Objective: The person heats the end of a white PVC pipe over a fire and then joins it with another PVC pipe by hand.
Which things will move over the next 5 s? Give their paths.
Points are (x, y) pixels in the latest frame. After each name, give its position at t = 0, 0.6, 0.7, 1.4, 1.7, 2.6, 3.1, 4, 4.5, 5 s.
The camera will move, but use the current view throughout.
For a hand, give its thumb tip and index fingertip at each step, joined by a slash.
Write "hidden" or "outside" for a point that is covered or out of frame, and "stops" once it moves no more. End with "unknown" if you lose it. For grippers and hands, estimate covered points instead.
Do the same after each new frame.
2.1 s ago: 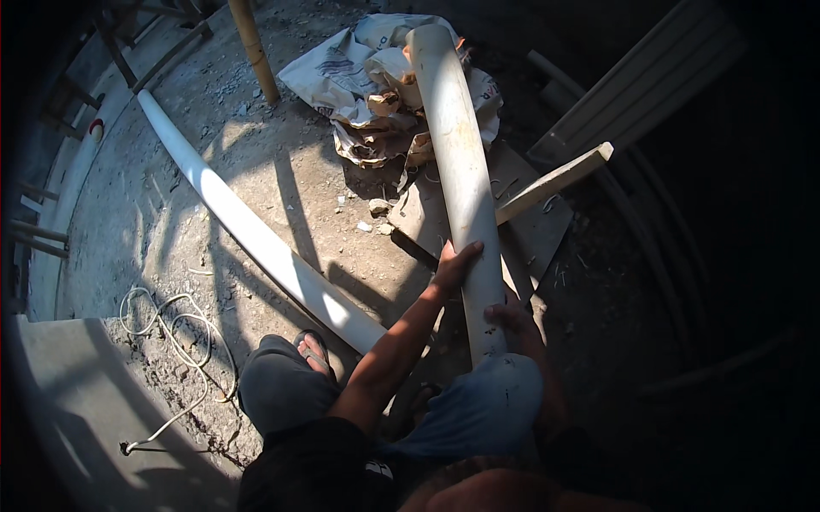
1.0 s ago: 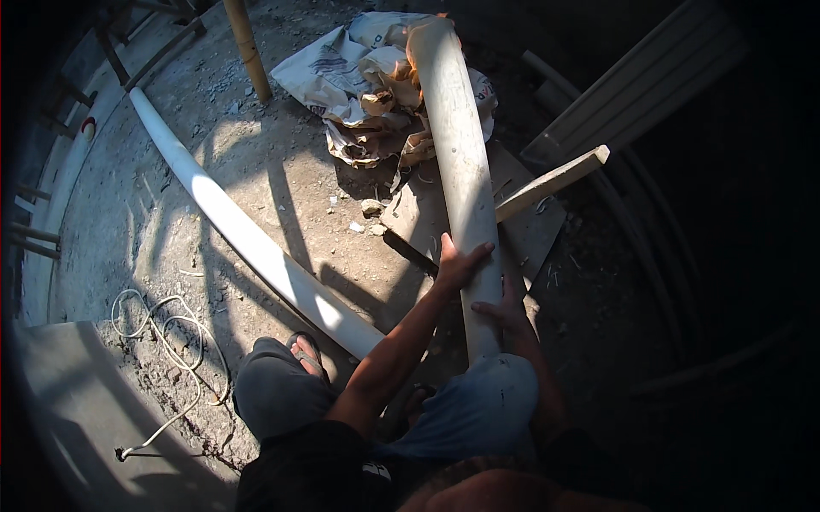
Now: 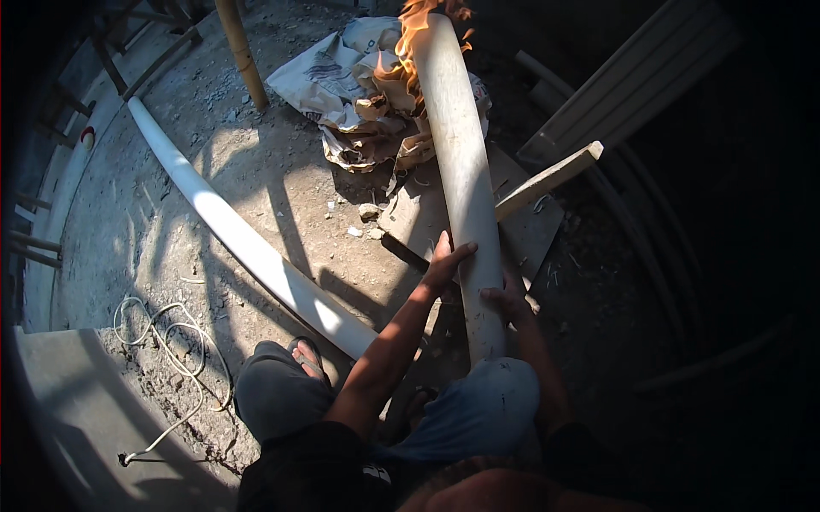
left hand: (473, 243)/(464, 228) (481, 243)/(471, 231) (485, 241)/(470, 231) (473, 244)/(468, 232) (480, 245)/(463, 233) (482, 238)/(471, 234) (479, 235)/(464, 230) (483, 238)/(468, 230) (485, 241)/(466, 230) (492, 241)/(469, 232)

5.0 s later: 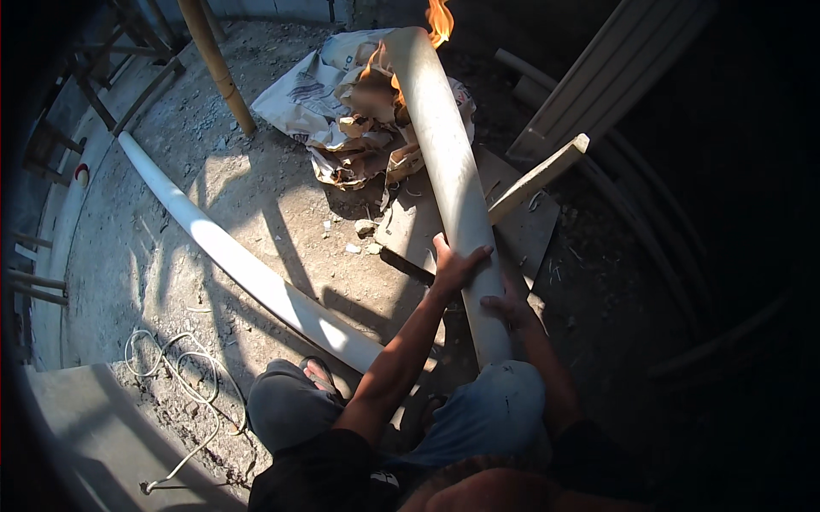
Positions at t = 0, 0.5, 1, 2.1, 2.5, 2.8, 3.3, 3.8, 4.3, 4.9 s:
left hand: (486, 245)/(463, 238) (478, 244)/(465, 235) (473, 236)/(460, 229) (468, 235)/(461, 228) (463, 232)/(457, 222) (477, 234)/(455, 228) (475, 228)/(454, 224) (473, 227)/(455, 226) (473, 232)/(455, 226) (472, 231)/(460, 222)
right hand: (483, 300)/(485, 272) (487, 302)/(490, 270) (494, 295)/(485, 270) (492, 275)/(475, 263) (490, 272)/(476, 257) (469, 286)/(484, 254) (474, 281)/(481, 256) (472, 281)/(481, 256) (469, 289)/(482, 256) (480, 285)/(475, 261)

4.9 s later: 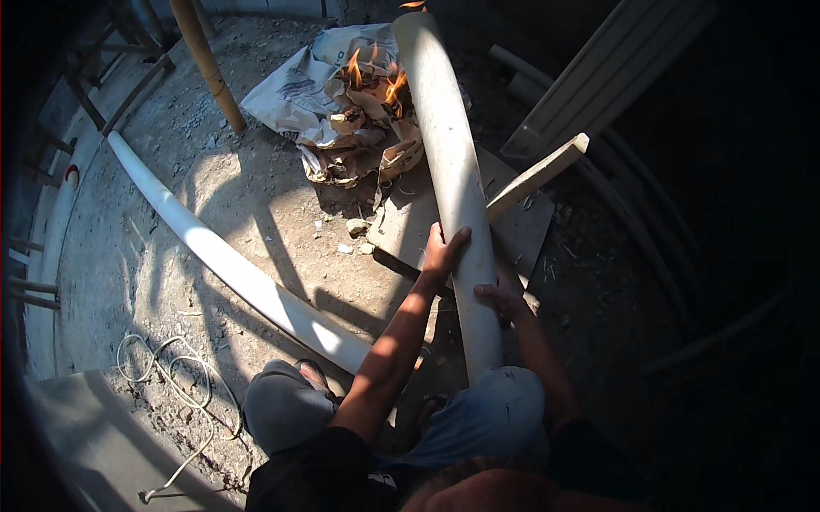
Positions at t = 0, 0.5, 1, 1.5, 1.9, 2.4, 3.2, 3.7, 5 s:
scuffed white PVC pipe: (464, 219) (462, 219) (464, 222) (467, 223) (464, 223) (459, 217) (457, 218) (453, 213) (449, 208)
left hand: (470, 231)/(458, 222) (463, 229)/(457, 223) (455, 226)/(459, 220) (460, 227)/(465, 225) (461, 225)/(459, 223) (452, 210)/(455, 210) (470, 220)/(446, 219) (466, 217)/(444, 215) (452, 210)/(445, 207)
right hand: (478, 287)/(473, 262) (482, 281)/(472, 259) (483, 291)/(480, 261) (488, 284)/(481, 259) (479, 283)/(478, 256) (478, 271)/(476, 248) (478, 276)/(477, 248) (467, 277)/(474, 248) (484, 264)/(469, 250)

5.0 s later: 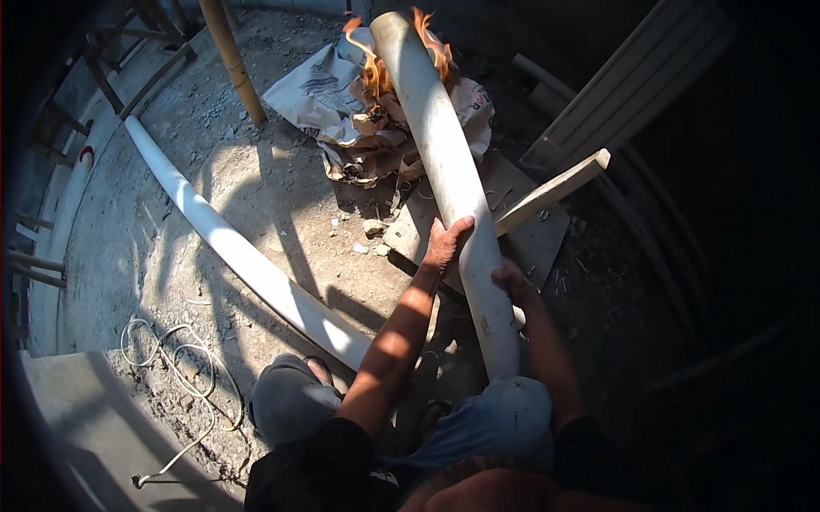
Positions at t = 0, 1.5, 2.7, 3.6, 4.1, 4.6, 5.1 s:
scuffed white PVC pipe: (465, 215) (472, 217) (473, 220) (483, 221) stops
left hand: (468, 218)/(461, 214) (466, 218)/(475, 218) (482, 230)/(463, 222) (493, 222)/(474, 216) (487, 223)/(479, 219) (483, 221)/(474, 216) (482, 219)/(473, 211)
right hand: (497, 272)/(482, 258) (495, 284)/(482, 263) (489, 284)/(487, 255) (493, 287)/(499, 254) (495, 280)/(495, 248) (495, 277)/(493, 248) (498, 269)/(491, 242)

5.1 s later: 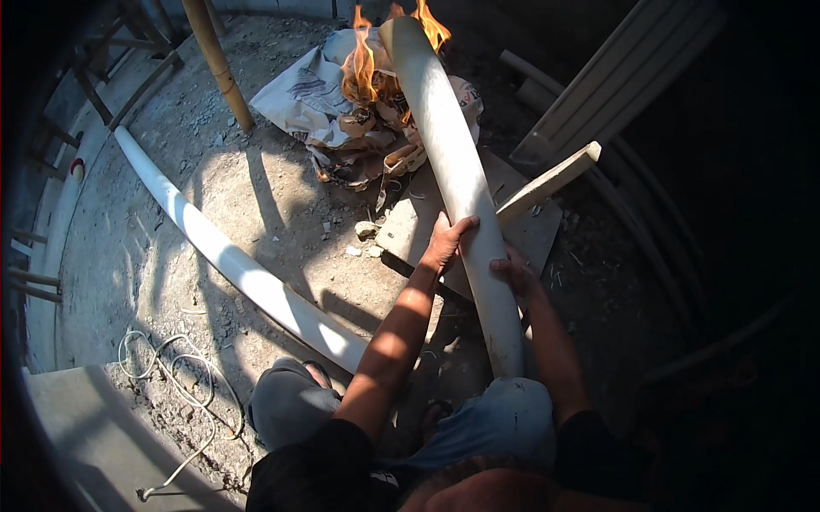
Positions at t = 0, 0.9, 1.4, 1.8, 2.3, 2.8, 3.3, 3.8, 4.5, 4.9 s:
scuffed white PVC pipe: (474, 214) (470, 212) (452, 211) (465, 248) (458, 253) (450, 226) (471, 211) (481, 217) (488, 228) (488, 232)
left hand: (475, 217)/(466, 208) (473, 209)/(459, 209) (469, 218)/(442, 216) (488, 286)/(459, 261) (488, 273)/(454, 256) (477, 229)/(449, 229) (486, 205)/(469, 213) (501, 210)/(472, 221) (495, 219)/(481, 235) (491, 218)/(483, 235)
right hand: (493, 266)/(485, 239) (485, 270)/(484, 241) (462, 282)/(485, 239) (469, 340)/(506, 293) (473, 335)/(492, 286) (471, 294)/(473, 265) (504, 267)/(494, 257) (524, 278)/(508, 267) (544, 293)/(511, 293) (549, 296)/(516, 294)

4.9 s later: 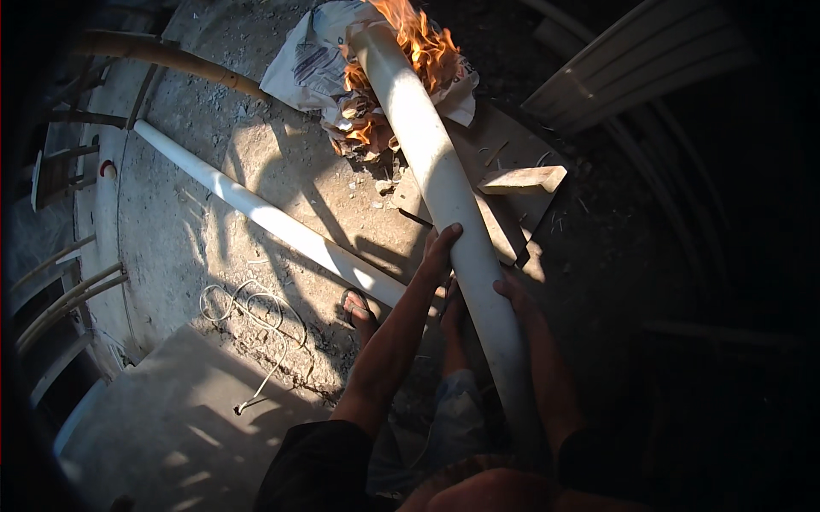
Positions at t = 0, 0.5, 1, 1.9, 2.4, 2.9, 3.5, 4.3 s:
left hand: (456, 225)/(461, 221) (459, 224)/(462, 221) (462, 217)/(460, 214) (469, 218)/(457, 211) (469, 222)/(460, 216) (468, 222)/(464, 216) (466, 223)/(463, 216) (472, 230)/(466, 219)

